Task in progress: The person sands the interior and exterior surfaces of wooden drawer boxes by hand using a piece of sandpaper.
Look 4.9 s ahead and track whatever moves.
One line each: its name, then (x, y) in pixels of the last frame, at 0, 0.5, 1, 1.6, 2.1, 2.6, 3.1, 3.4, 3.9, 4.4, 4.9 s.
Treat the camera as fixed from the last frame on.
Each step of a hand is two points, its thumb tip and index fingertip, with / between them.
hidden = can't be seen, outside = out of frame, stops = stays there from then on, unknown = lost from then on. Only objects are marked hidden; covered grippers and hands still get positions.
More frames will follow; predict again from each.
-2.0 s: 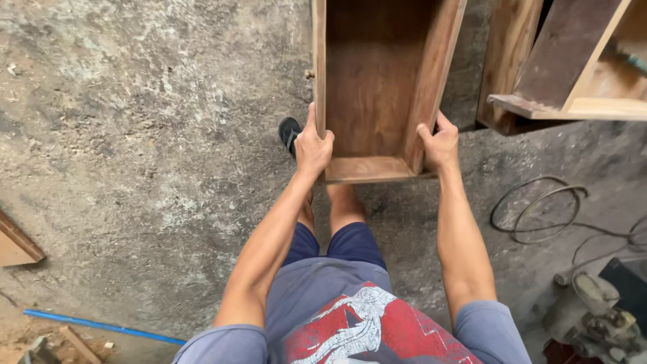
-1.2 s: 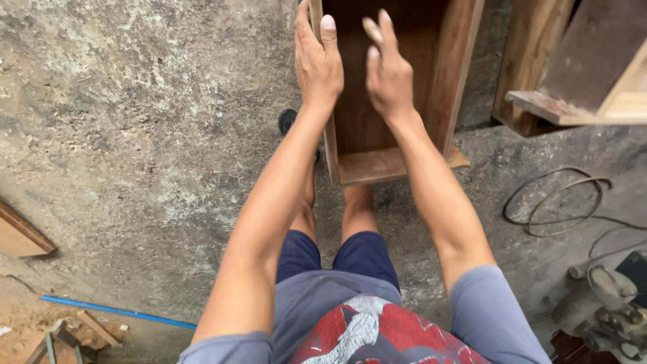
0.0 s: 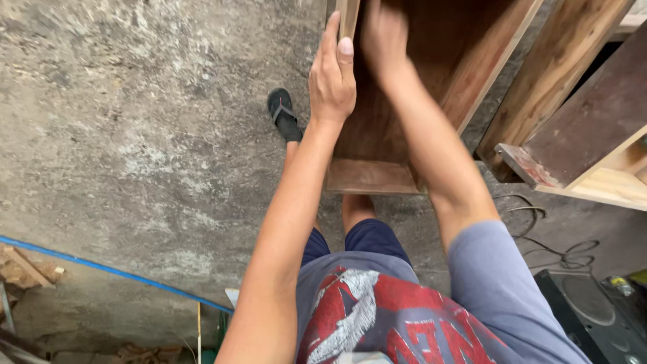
folded red sandpaper: hidden hidden (374, 55) (380, 51) (385, 48) (386, 69) (404, 46) (415, 33) (408, 59) (402, 85) (418, 62)
dark wooden drawer with knob: (414, 79) (416, 68) (416, 56) (419, 50) (421, 68) (416, 59) (411, 66) (417, 61) (420, 54) (417, 52) (406, 72)
left hand: (346, 42)/(335, 12) (353, 31)/outside (357, 11)/outside (359, 23)/outside (362, 42)/(339, 3) (357, 30)/outside (364, 32)/outside (370, 28)/outside (370, 20)/outside (366, 24)/outside (358, 42)/(341, 3)
right hand: (366, 31)/(368, 18) (358, 40)/(365, 21) (367, 67)/(367, 44) (373, 15)/(378, 3) (382, 50)/(385, 34) (393, 67)/(398, 44) (410, 40)/(416, 18) (420, 45)/(425, 31) (425, 44)/(439, 13) (413, 71)/(426, 46) (411, 75)/(422, 54)

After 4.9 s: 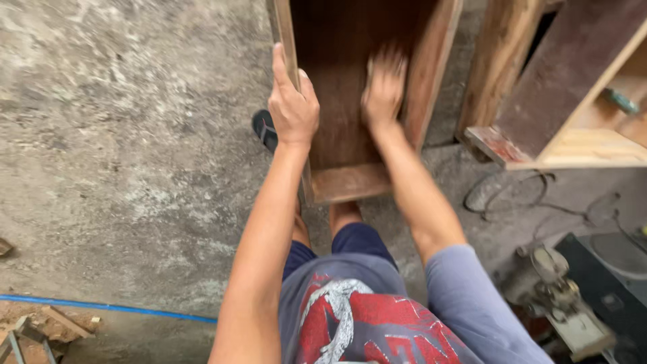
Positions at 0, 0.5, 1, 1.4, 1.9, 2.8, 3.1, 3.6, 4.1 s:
folded red sandpaper: (374, 66) (349, 63) (324, 60) (328, 64) (341, 76) (329, 121) (325, 136) (369, 160) (355, 167)
dark wooden drawer with knob: (354, 83) (355, 84) (358, 76) (360, 70) (369, 54) (354, 59) (358, 71) (362, 117) (362, 117)
left hand: (300, 66)/(272, 36) (305, 65)/(278, 38) (305, 66)/(275, 34) (308, 68)/(276, 38) (312, 61)/(281, 26) (304, 53)/(273, 20) (299, 54)/(271, 22) (349, 162)/(348, 142) (339, 167)/(336, 159)
right hand: (371, 79)/(376, 57) (338, 57)/(334, 37) (316, 106)/(311, 84) (317, 60)/(320, 49) (319, 72)/(322, 68) (362, 38)/(361, 34) (340, 135)/(331, 122) (387, 151)/(381, 128) (360, 167)/(358, 153)

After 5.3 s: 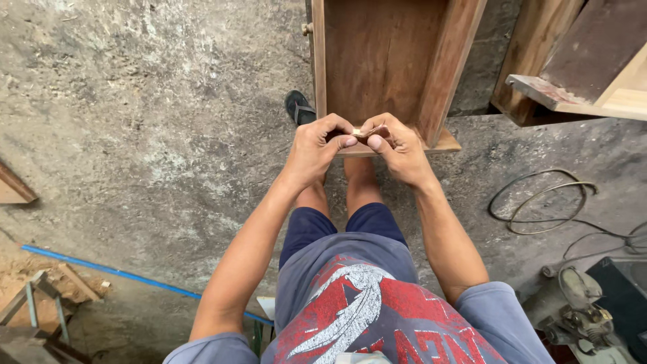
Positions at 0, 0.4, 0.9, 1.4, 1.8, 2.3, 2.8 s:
folded red sandpaper: (368, 133) (378, 114) (345, 23) outside (344, 23) (340, 65) (348, 42)
dark wooden drawer with knob: (384, 51) (384, 51) (397, 42) (399, 11) (399, 17) (396, 7) (392, 19)
left hand: (354, 139)/(350, 132) (357, 114)/(352, 89) outside outside outside outside outside
right hand: (369, 141)/(365, 133) (367, 116)/(375, 105) (342, 24)/(349, 24) (336, 1)/outside (333, 23)/(344, 27) (334, 39)/(344, 46) (340, 41)/(351, 50)

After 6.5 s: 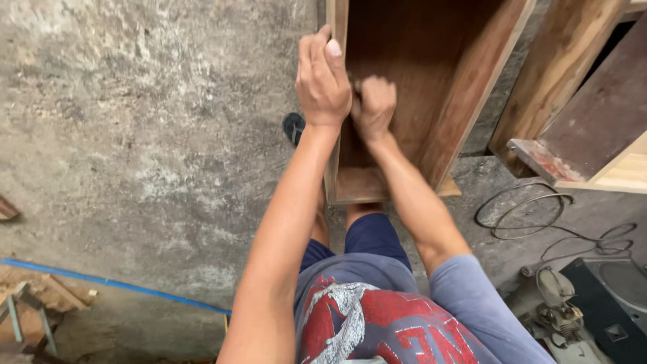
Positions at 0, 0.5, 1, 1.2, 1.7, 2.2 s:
folded red sandpaper: (356, 88) (352, 115) (348, 138) (349, 178) (372, 210) (376, 197)
dark wooden drawer with knob: (404, 81) (396, 110) (398, 118) (392, 121) (414, 124) (414, 124)
left hand: (330, 45)/(326, 26) (335, 51)/(327, 40) (327, 64)/(323, 72) (325, 63)/(320, 70) (359, 208)/(365, 182) (374, 196)/(369, 188)
right hand: (355, 57)/(364, 58) (353, 116)/(357, 120) (350, 138)/(355, 143) (351, 174)/(360, 176) (372, 201)/(369, 199) (383, 203)/(381, 192)

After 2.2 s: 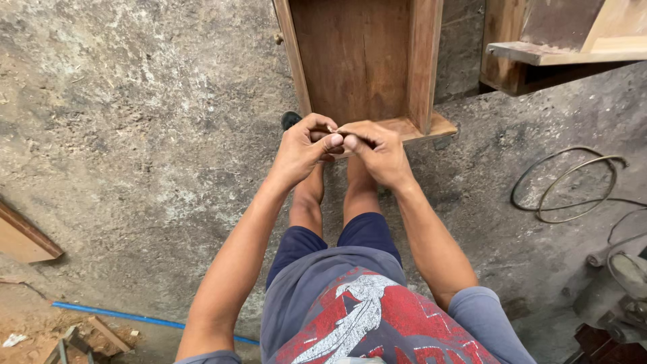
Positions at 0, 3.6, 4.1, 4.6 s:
left hand: (338, 136)/(334, 131) outside/(291, 8) unknown
right hand: (346, 139)/(343, 130) (330, 54)/(319, 41) (326, 27)/(321, 22) (345, 45)/(330, 26)

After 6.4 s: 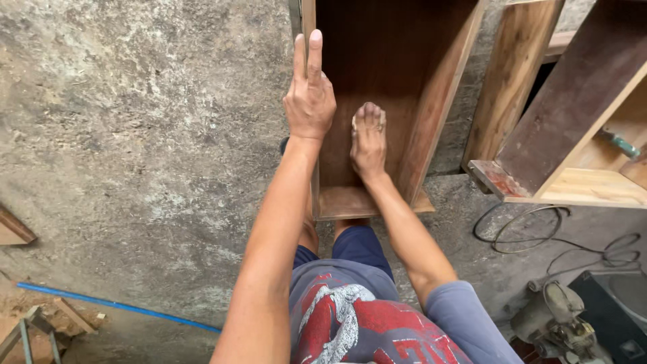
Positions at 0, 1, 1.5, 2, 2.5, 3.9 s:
folded red sandpaper: (368, 119) (389, 199) (436, 263) (436, 227) (418, 273) (446, 203)
dark wooden drawer with knob: (372, 99) (377, 233) (438, 287) stops
left hand: (318, 71)/(315, 33) (309, 77)/(304, 41) (203, 311)/(191, 308) (235, 275)/(217, 255) (203, 255)/(189, 234) (243, 244)/(238, 225)
right hand: (362, 110)/(366, 93) (389, 213)/(385, 198) (431, 254)/(429, 255) (438, 230)/(435, 220) (418, 267)/(413, 265) (444, 208)/(438, 206)

